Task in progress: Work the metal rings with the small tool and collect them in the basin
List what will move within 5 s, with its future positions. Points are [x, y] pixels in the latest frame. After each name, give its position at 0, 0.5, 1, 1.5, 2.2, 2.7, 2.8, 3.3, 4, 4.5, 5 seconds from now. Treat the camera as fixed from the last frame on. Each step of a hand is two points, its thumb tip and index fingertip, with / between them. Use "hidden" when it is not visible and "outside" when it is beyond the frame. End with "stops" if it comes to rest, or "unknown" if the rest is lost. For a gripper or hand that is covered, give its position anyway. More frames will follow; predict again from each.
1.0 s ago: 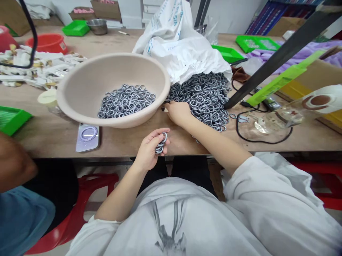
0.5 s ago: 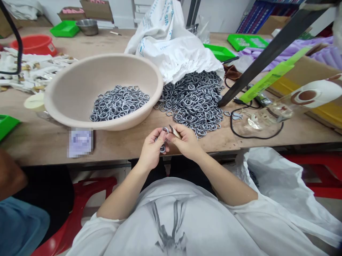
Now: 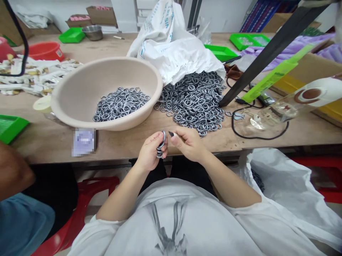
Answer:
small cream-handled blade tool: [173, 135] [168, 143] [170, 116] [171, 126] [172, 138] [172, 142] [171, 143] [161, 111] [175, 136] [169, 141] [176, 119]
bunch of metal rings: [161, 144] [161, 149] [162, 153] [160, 146] [163, 148] [165, 151] [164, 151] [157, 149] [163, 147] stops
left hand: [166, 133]/[166, 142] [170, 141]/[166, 149] [169, 143]/[169, 149] [161, 131]/[167, 140] [168, 135]/[167, 144] [170, 136]/[168, 145] [171, 138]/[169, 147] [162, 138]/[165, 135] [167, 133]/[167, 139] [167, 132]/[165, 141] [168, 137]/[165, 145]
right hand: [168, 135]/[172, 141] [166, 141]/[176, 148] [164, 122]/[168, 125] [164, 128]/[164, 134] [169, 138]/[176, 145] [169, 145]/[183, 151] [169, 143]/[182, 150] [163, 112]/[163, 109] [166, 141]/[166, 131] [168, 144]/[177, 150] [173, 124]/[179, 133]

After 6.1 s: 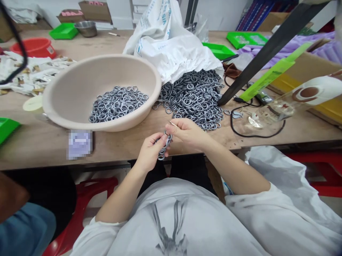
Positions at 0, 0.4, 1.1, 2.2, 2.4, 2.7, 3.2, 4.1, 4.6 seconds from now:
small cream-handled blade tool: [173, 124] [179, 128] [176, 128] [179, 139] [180, 139] [182, 135] [175, 145] [203, 128] [207, 129]
bunch of metal rings: [165, 146] [165, 148] [172, 157] [164, 146] [163, 151] [163, 152] [164, 153] hidden hidden
left hand: [169, 136]/[169, 141] [169, 138]/[169, 144] [175, 146]/[173, 153] [173, 139]/[170, 141] [174, 144]/[171, 148] [174, 147]/[172, 150] [177, 151]/[175, 154] [134, 84]/[116, 74] [153, 120]/[150, 112]
right hand: [163, 129]/[169, 138] [170, 132]/[177, 140] [176, 131]/[184, 140] [168, 139]/[169, 141] [168, 145]/[166, 140] [175, 139]/[178, 144] [174, 143]/[185, 148] [202, 129]/[200, 137] [206, 130]/[206, 138]

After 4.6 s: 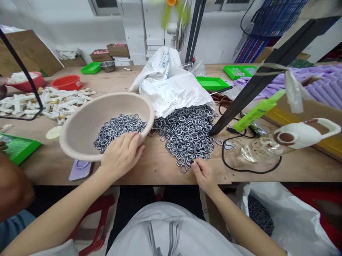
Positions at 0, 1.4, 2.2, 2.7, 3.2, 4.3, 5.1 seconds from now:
small cream-handled blade tool: [194, 161] [195, 125] [188, 122] [185, 121] [184, 122] [189, 122] [192, 121]
left hand: [143, 151]/[143, 143] [170, 136]/[171, 127] [170, 137]/[171, 129] [174, 143]/[171, 128] [174, 144]/[171, 129] [173, 141]/[173, 127] [175, 144]/[170, 130]
right hand: [193, 163]/[194, 170] [191, 122]/[188, 119] [188, 121]/[188, 114] [184, 123]/[183, 115] [182, 123]/[180, 117] [184, 121]/[181, 118] [190, 119]/[186, 117]

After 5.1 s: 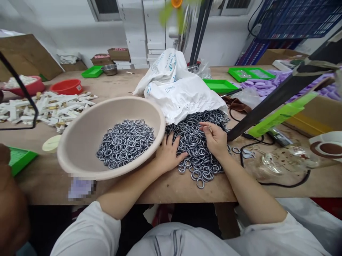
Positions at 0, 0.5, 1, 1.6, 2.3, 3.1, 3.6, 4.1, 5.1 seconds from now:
small cream-handled blade tool: [207, 128] [196, 130] [199, 132] [201, 134] [191, 144] [202, 142] [195, 143] [189, 148] [198, 137]
small bunch of metal rings: hidden hidden hidden hidden [180, 143] [191, 152] [186, 149] [185, 149] [181, 144]
left hand: [186, 153]/[180, 137] [186, 154]/[181, 136] [182, 151]/[188, 137] [182, 143]/[181, 144] [182, 140]/[182, 142] [194, 145]/[189, 155] [191, 141]/[184, 152] [190, 142]/[184, 152] [185, 137]/[184, 137]
right hand: [205, 126]/[199, 123] [193, 131]/[189, 123] [196, 130]/[191, 123] [197, 133]/[192, 128] [183, 145]/[183, 144] [194, 143]/[191, 147] [190, 145]/[192, 148] [187, 148]/[194, 153] [191, 134]/[193, 142]

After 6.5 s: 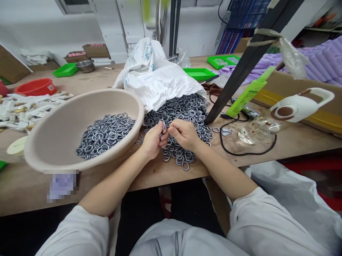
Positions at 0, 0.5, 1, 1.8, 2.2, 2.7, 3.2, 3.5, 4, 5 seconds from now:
small cream-handled blade tool: [169, 127] [178, 121] [185, 116] [159, 137] [146, 146] [153, 145] [157, 152] [157, 143] [158, 146] [160, 149]
small bunch of metal rings: [162, 131] [167, 136] [159, 131] [136, 150] [124, 160] [126, 164] [146, 163] [146, 159] [149, 171] [133, 171]
left hand: [165, 118]/[165, 133] [172, 124]/[168, 138] [164, 124]/[165, 127] [152, 155]/[150, 158] [133, 157]/[136, 155] [129, 152]/[135, 158] [151, 150]/[153, 159] [148, 148]/[149, 161] [151, 156]/[150, 171] [138, 152]/[140, 160]
right hand: [168, 128]/[171, 134] [175, 116]/[182, 127] [180, 115]/[181, 117] [216, 147]/[215, 156] [149, 147]/[145, 141] [148, 146]/[148, 148] [147, 156]/[149, 151] [151, 147]/[153, 154] [157, 144]/[164, 156] [157, 153]/[161, 149]

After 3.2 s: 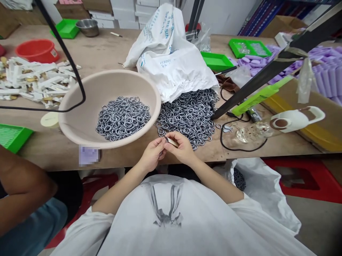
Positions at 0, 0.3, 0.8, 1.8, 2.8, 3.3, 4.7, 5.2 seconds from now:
small cream-handled blade tool: [171, 141] [172, 134] [170, 135] [168, 136] [169, 137] [168, 142] [159, 132] [169, 143]
small bunch of metal rings: [162, 148] [163, 145] [166, 155] [149, 152] [159, 143] [158, 154] [151, 156] [159, 154]
left hand: [168, 139]/[166, 145] [166, 138]/[164, 147] [169, 145]/[165, 155] [154, 138]/[154, 144] [161, 142]/[161, 147] [167, 142]/[163, 149] [155, 150]/[158, 146] [163, 140]/[162, 146]
right hand: [164, 143]/[163, 139] [169, 137]/[167, 141] [172, 135]/[175, 143] [166, 139]/[169, 136] [161, 141]/[162, 140] [159, 145]/[160, 142] [162, 133]/[163, 133] [159, 147]/[162, 143]

